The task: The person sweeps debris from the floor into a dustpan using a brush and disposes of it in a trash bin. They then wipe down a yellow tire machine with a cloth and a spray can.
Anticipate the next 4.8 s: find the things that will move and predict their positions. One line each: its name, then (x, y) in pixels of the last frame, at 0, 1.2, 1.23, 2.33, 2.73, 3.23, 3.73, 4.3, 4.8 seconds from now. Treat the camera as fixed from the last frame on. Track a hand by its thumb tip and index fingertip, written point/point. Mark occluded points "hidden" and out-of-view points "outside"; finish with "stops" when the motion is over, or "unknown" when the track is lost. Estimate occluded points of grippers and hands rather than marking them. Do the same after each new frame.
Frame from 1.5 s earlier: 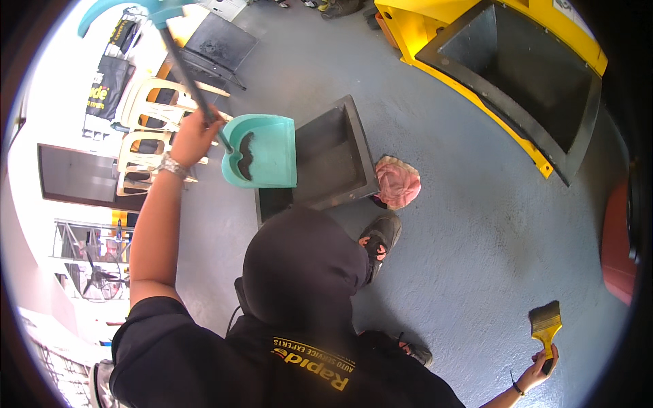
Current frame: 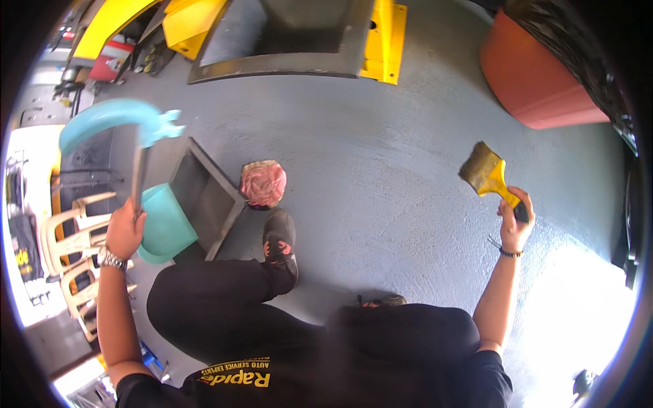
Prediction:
teal long-handled dustpan: (163, 222) (489, 157) (495, 159) (482, 161) stops
yellow paintbrush: (492, 177) (520, 200) (523, 205) (368, 214) (316, 186) (265, 164) (316, 196) (407, 222) (400, 207)
black rectangular tray: (204, 199) hidden hidden (199, 205) (209, 210) (203, 211) (216, 171) (306, 133) (305, 127)
left hand: (140, 215)/(135, 205) (480, 117)/(488, 100) (493, 115)/(500, 98) (164, 214)/(164, 214) (176, 253)/(172, 260) (179, 256)/(181, 268) (158, 204)/(166, 208) (228, 114)/(227, 114) (237, 108)/(233, 106)
right hand: (506, 201)/(509, 189) (504, 215)/(513, 206) (509, 218)/(518, 210) (368, 218)/(360, 203) (270, 187)/(268, 178) (230, 181)/(243, 163) (274, 161)/(292, 149) (392, 160)/(407, 164) (389, 148)/(403, 153)

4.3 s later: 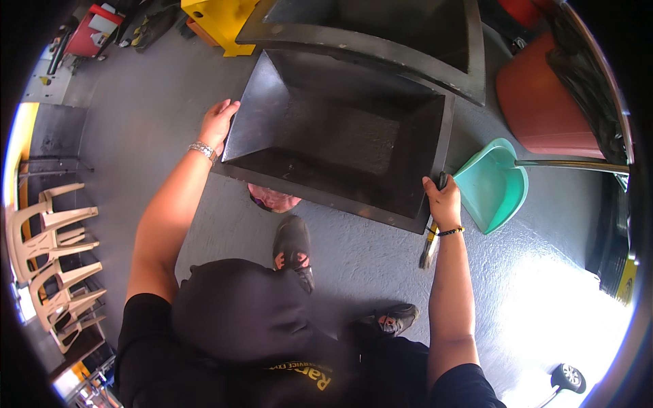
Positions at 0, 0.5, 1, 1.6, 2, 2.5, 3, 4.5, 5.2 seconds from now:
teal long-handled dustpan: (495, 184) (495, 184) (495, 184) (495, 184) (527, 198) (591, 237) hidden hidden hidden
yellow paintbrush: (433, 239) (424, 223) (410, 218) (522, 274) (565, 292) hidden hidden hidden hidden
pink cloth rag: (273, 198) (273, 198) (276, 187) (205, 175) (188, 180) (159, 287) outside hidden hidden
left hand: (237, 101)/(231, 101) (244, 95)/(236, 92) (282, 202)/(282, 191) (186, 164)/(192, 164) (181, 163)/(184, 163) (163, 257)/(159, 258) outside unknown
right hand: (425, 178)/(435, 182) (419, 165)/(429, 170) (398, 222)/(393, 210) (527, 218)/(542, 216) unknown

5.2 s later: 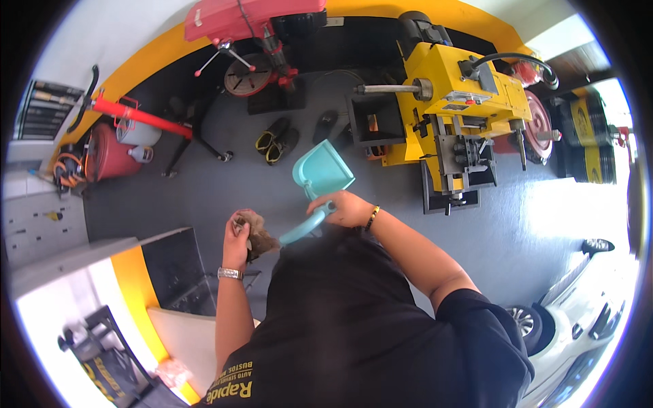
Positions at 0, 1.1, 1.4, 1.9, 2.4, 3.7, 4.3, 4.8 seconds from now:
teal long-handled dustpan: (320, 173) (367, 248) (377, 265) (431, 312) (500, 288) (506, 257) (515, 244) (533, 229)
yellow paintbrush: hidden hidden hidden (432, 354) hidden (531, 293) (535, 292) (546, 262)
pink cloth rag: (255, 235) (309, 261) (443, 363) hidden hidden hidden (513, 264) (527, 240)
left hand: (246, 224)/(242, 212) (233, 333)/(249, 391) outside (430, 293)/(440, 289) (514, 298)/(511, 291) (510, 265)/(508, 261) (520, 259)/(517, 253) (537, 270)/(535, 257)
right hand: (328, 219)/(310, 211) (359, 275)/(366, 266) (390, 325)/(397, 317) (443, 342)/(450, 335) (502, 316)/(508, 307) (534, 292)/(534, 291) (541, 286)/(537, 290) (544, 253)/(545, 240)

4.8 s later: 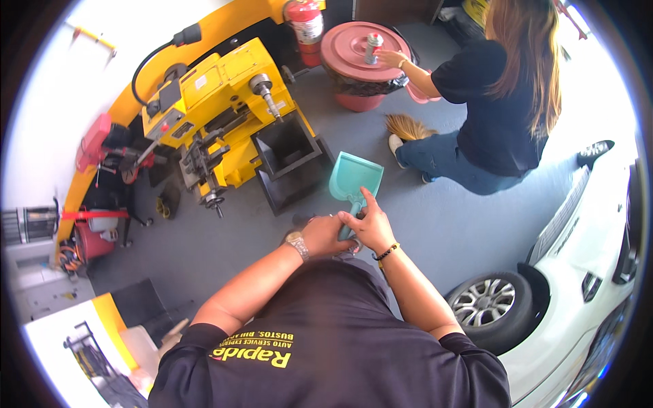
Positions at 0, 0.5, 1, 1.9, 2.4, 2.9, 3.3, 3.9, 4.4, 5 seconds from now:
teal long-handled dustpan: (354, 182) (349, 150) (340, 138) (336, 117) (301, 84) (302, 77) stops
yellow paintbrush: (385, 224) (388, 170) (389, 123) (354, 105) (327, 74) (308, 54) (279, 27) (289, 52) (315, 94) (326, 103)
pink cloth rag: (287, 210) (299, 168) (255, 126) (211, 86) (211, 86) (213, 85) (212, 84) (225, 74) (250, 57) (257, 59)
silver spray can with red top: (373, 48) (373, 48) (373, 48) (373, 48) (373, 48) (373, 48) (373, 48) (329, 68) (352, 114) (354, 118)
left hand: (354, 244)/(344, 224) (340, 187)/(336, 173) (271, 130)/(272, 120) (228, 81)/(211, 83) (229, 83)/(213, 84) (230, 82)/(215, 82) (228, 83)/(214, 82) (229, 77)/(224, 77) (260, 56)/(256, 50) (266, 58)/(262, 52)
right hand: (342, 213)/(364, 189) (353, 176)/(354, 158) (340, 118)/(349, 115) (335, 79)/(344, 80) (290, 44)/(298, 44) (284, 32)/(292, 27) (263, 49)/(257, 30) (276, 49)/(283, 27) (310, 93)/(320, 66) (321, 102)/(335, 79)

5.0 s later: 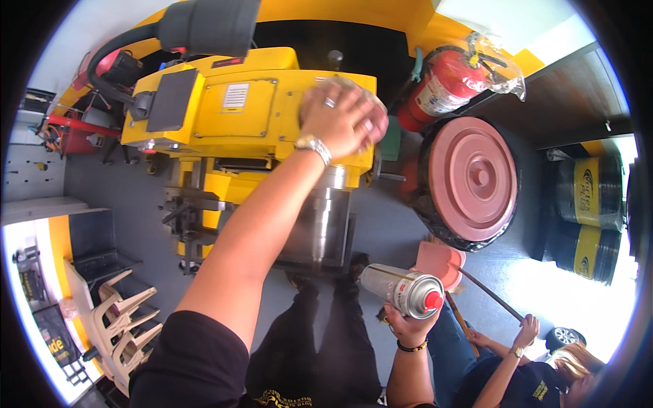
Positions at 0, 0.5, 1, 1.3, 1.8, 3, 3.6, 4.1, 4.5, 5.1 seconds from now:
yellow paintbrush: (386, 316) (341, 248) (295, 176) (289, 163) (313, 202) (306, 136) stops
pink cloth rag: (347, 110) (291, 194) (289, 311) (290, 314) (284, 315) (320, 344) outside (246, 403) (218, 404) (171, 366)
silver spray can with red top: (401, 290) (384, 267) (211, 97) (212, 88) (218, 92) stops
left hand: (363, 122)/(362, 101) (287, 197)/(295, 186) (282, 309)/(287, 302) (284, 313)/(290, 304) (277, 314)/(283, 308) (269, 383)/(280, 371) (210, 352)/(205, 347) (159, 273)/(161, 271) (203, 284)/(211, 281) (210, 310)/(214, 306)
right hand: (381, 308)/(424, 278) (362, 288)/(406, 244) (206, 111)/(239, 72) (205, 95)/(242, 58) (318, 175)/(316, 162) (331, 349)/(319, 340) outside/(328, 404) (239, 407)/(247, 399) (217, 405)/(226, 402) (176, 370)/(184, 371)

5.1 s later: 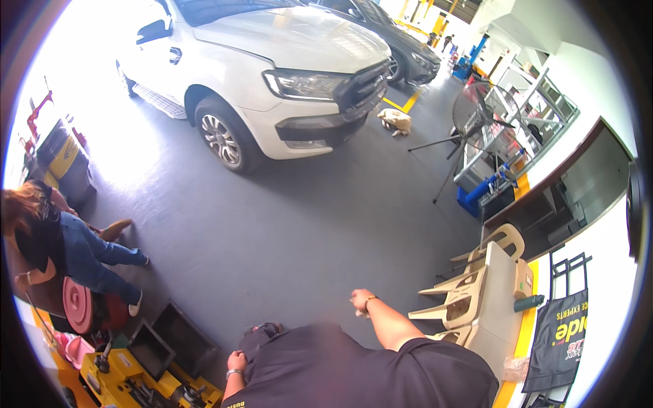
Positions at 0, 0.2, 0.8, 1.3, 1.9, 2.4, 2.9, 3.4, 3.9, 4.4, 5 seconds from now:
pink cloth rag: (360, 307) (388, 335) (355, 282) (219, 364) outside outside outside outside stops
dark grey rectangular pad: outside outside outside outside outside outside outside outside outside (111, 399) outside
left hand: (241, 353)/(240, 352) (232, 353)/(230, 353) (253, 400)/(254, 401) outside/(220, 403) outside outside outside outside stops
right hand: (353, 302)/(348, 296) (380, 329)/(378, 323) (347, 274)/(338, 263) (218, 360)/(206, 358) (166, 400)/(160, 397) (120, 360)/(117, 358) (101, 369)/(94, 364) (101, 376)/(96, 370) outside (110, 372)/(111, 372) outside

